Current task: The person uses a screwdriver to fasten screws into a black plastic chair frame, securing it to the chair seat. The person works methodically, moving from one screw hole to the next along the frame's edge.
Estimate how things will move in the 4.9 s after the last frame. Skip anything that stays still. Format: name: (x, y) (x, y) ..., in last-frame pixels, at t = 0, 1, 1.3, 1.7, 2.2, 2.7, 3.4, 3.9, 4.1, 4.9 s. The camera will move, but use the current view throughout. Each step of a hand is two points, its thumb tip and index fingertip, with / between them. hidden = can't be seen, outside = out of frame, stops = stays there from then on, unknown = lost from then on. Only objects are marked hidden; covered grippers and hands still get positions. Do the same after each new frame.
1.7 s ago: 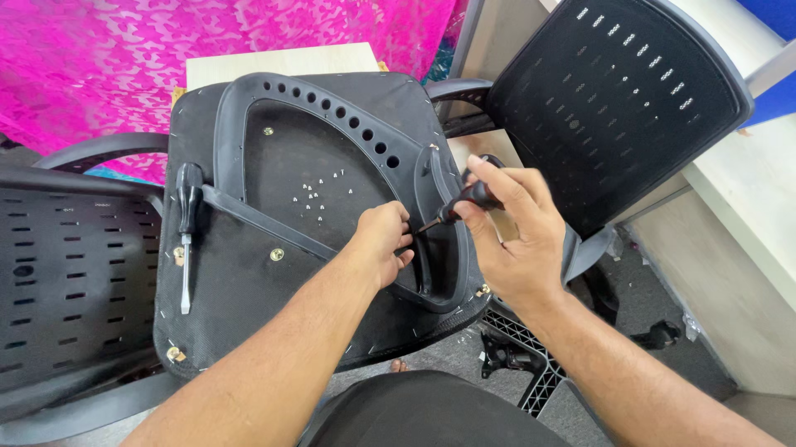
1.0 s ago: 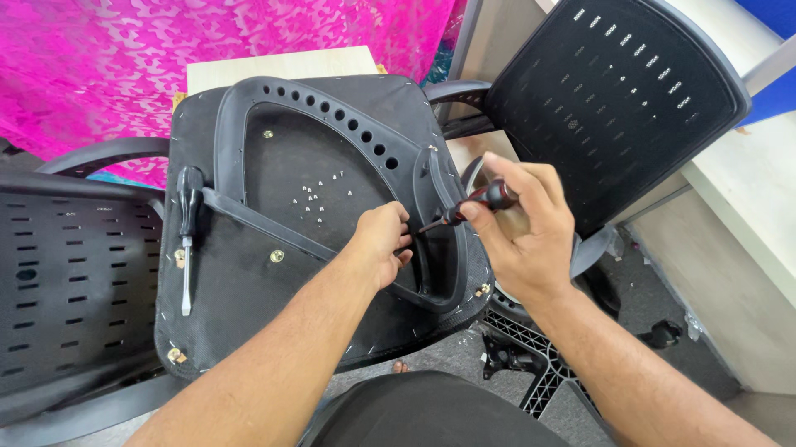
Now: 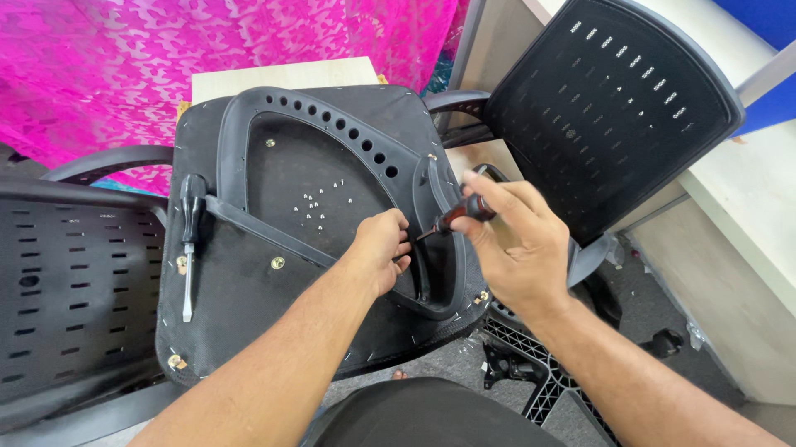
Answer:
red and black screwdriver: (455, 216) (451, 217) (451, 206) (441, 197) (439, 194) (445, 196) (441, 193) (443, 196) (448, 206) (444, 192)
right hand: (454, 218)/(469, 171) (460, 194)/(469, 155) (438, 199)/(454, 145) (435, 195)/(442, 147) (427, 207)/(440, 147) (444, 204)/(445, 145) (433, 201)/(439, 151) (435, 205)/(441, 163) (428, 212)/(449, 176) (435, 196)/(448, 154)

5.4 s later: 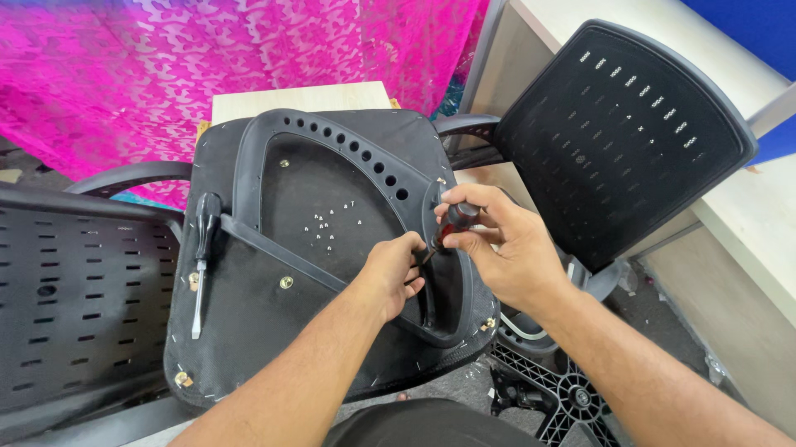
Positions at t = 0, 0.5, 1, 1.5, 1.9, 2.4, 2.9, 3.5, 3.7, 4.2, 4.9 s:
red and black screwdriver: (449, 227) (451, 220) (452, 218) (442, 222) (450, 214) (445, 222) (447, 222) (443, 211) (438, 205) (436, 213) (453, 191)
right hand: (453, 238)/(446, 198) (445, 229)/(456, 188) (441, 230)/(459, 182) (454, 226)/(439, 190) (448, 220)/(447, 181) (446, 228)/(434, 194) (436, 231)/(440, 198) (405, 207)/(419, 223) (393, 192)/(416, 220) (402, 198)/(407, 213) (429, 157)/(434, 193)

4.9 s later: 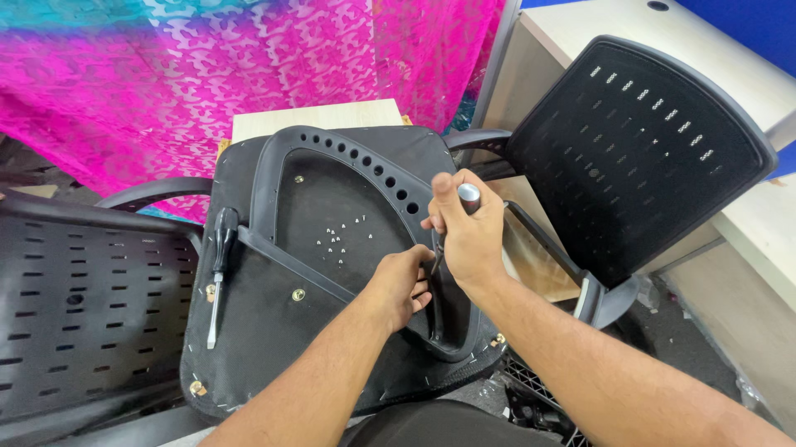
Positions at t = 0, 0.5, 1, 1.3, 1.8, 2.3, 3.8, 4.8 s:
red and black screwdriver: (461, 205) (453, 224) (460, 221) (450, 239) (466, 241) (501, 237) (497, 191) (497, 183)
small metal screw: hidden hidden hidden hidden hidden hidden (420, 230) (405, 214)
left hand: (429, 251)/(434, 260) (429, 248)/(440, 258) (427, 251)/(432, 258) (426, 241)/(435, 257) (430, 250)/(434, 262) (393, 231)/(394, 214) (414, 227)/(419, 222) (402, 219)/(404, 207)
right hand: (438, 172)/(443, 206) (417, 218)/(445, 245) (433, 192)/(441, 231) (415, 218)/(428, 249) (434, 230)/(443, 230) (532, 187)/(531, 198) (587, 127)/(556, 142) (587, 135)/(572, 127)

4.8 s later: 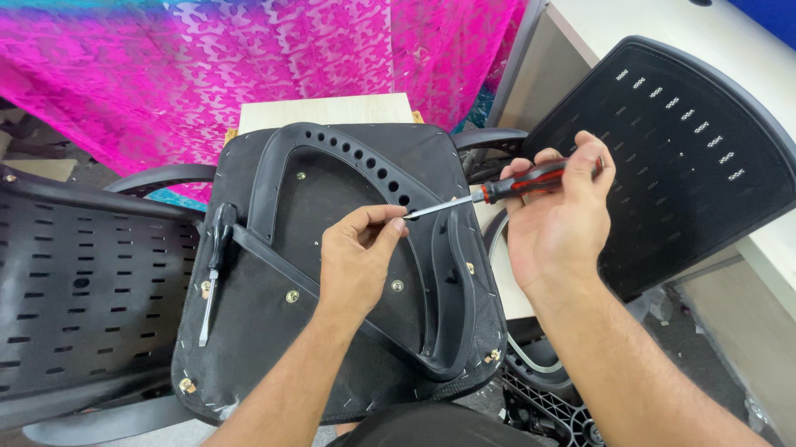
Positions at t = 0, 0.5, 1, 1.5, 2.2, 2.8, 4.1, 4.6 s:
red and black screwdriver: (500, 190) (480, 175) (441, 162) (458, 181) (520, 180) (452, 169) (434, 176) (446, 178)
black plastic armrest frame: (389, 176) (389, 176) (389, 176) (389, 176) (409, 186) stops
small metal screw: (404, 217) (380, 219) (343, 216) (358, 218) (416, 205) (395, 214) (412, 214) (411, 214)
left hand: (400, 222)/(403, 209) (377, 227)/(379, 211) (341, 225)/(346, 208) (357, 222)/(365, 205) (409, 228)/(398, 224) (417, 226)/(425, 223) stops
right hand: (598, 146)/(584, 135) (516, 138)/(553, 114) (447, 145)/(525, 102) (461, 168)/(572, 121) (522, 174)/(643, 136) (436, 177)/(494, 121) (432, 187)/(468, 135) (445, 182)/(486, 134)

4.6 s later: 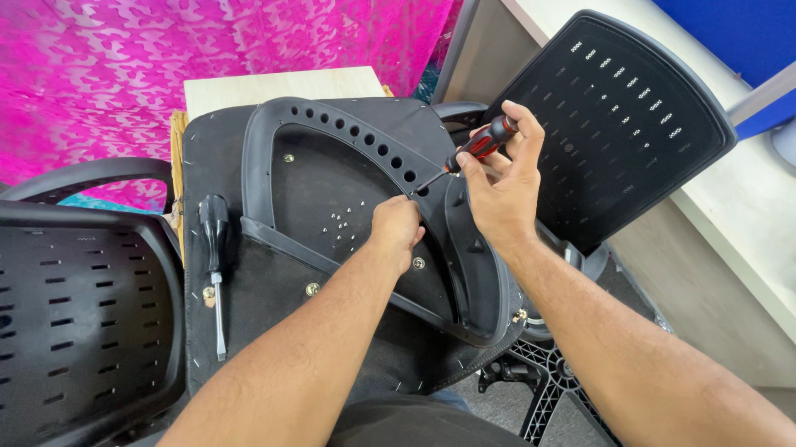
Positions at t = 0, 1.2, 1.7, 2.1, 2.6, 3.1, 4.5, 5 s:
red and black screwdriver: (465, 154) (459, 151) (459, 152) (452, 146) (454, 153) (438, 146) (452, 154) (444, 148)
right hand: (463, 159)/(509, 106) (454, 158)/(496, 98) (455, 149)/(476, 110) (455, 137)/(475, 77) (449, 149)/(465, 106) (434, 137)/(440, 74) (451, 129)/(469, 101) (439, 132)/(450, 91)

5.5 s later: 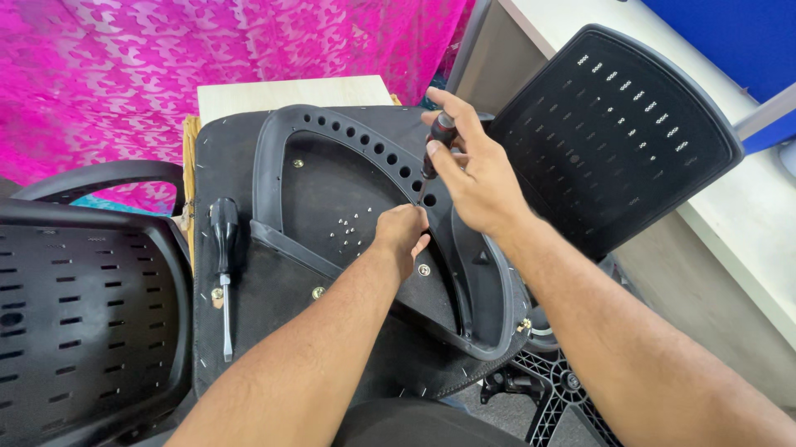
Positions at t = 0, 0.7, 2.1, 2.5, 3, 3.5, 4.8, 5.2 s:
red and black screwdriver: (434, 155) (442, 155) (452, 160) (455, 161) (445, 158) (450, 157) (458, 156) (465, 165)
black plastic armrest frame: (410, 173) (410, 173) (390, 160) (390, 160) (389, 160) (392, 164) stops
left hand: (423, 221)/(424, 217) (425, 220)/(427, 219) (428, 205)/(420, 224) (447, 214)/(414, 220) (458, 210)/(397, 217) (463, 210)/(399, 217) stops
right hand: (434, 148)/(434, 97) (450, 151)/(450, 105) (455, 152)/(447, 104) (447, 157)/(454, 112) (446, 152)/(438, 118) (455, 147)/(439, 106) (442, 145)/(465, 115) (460, 160)/(472, 105)

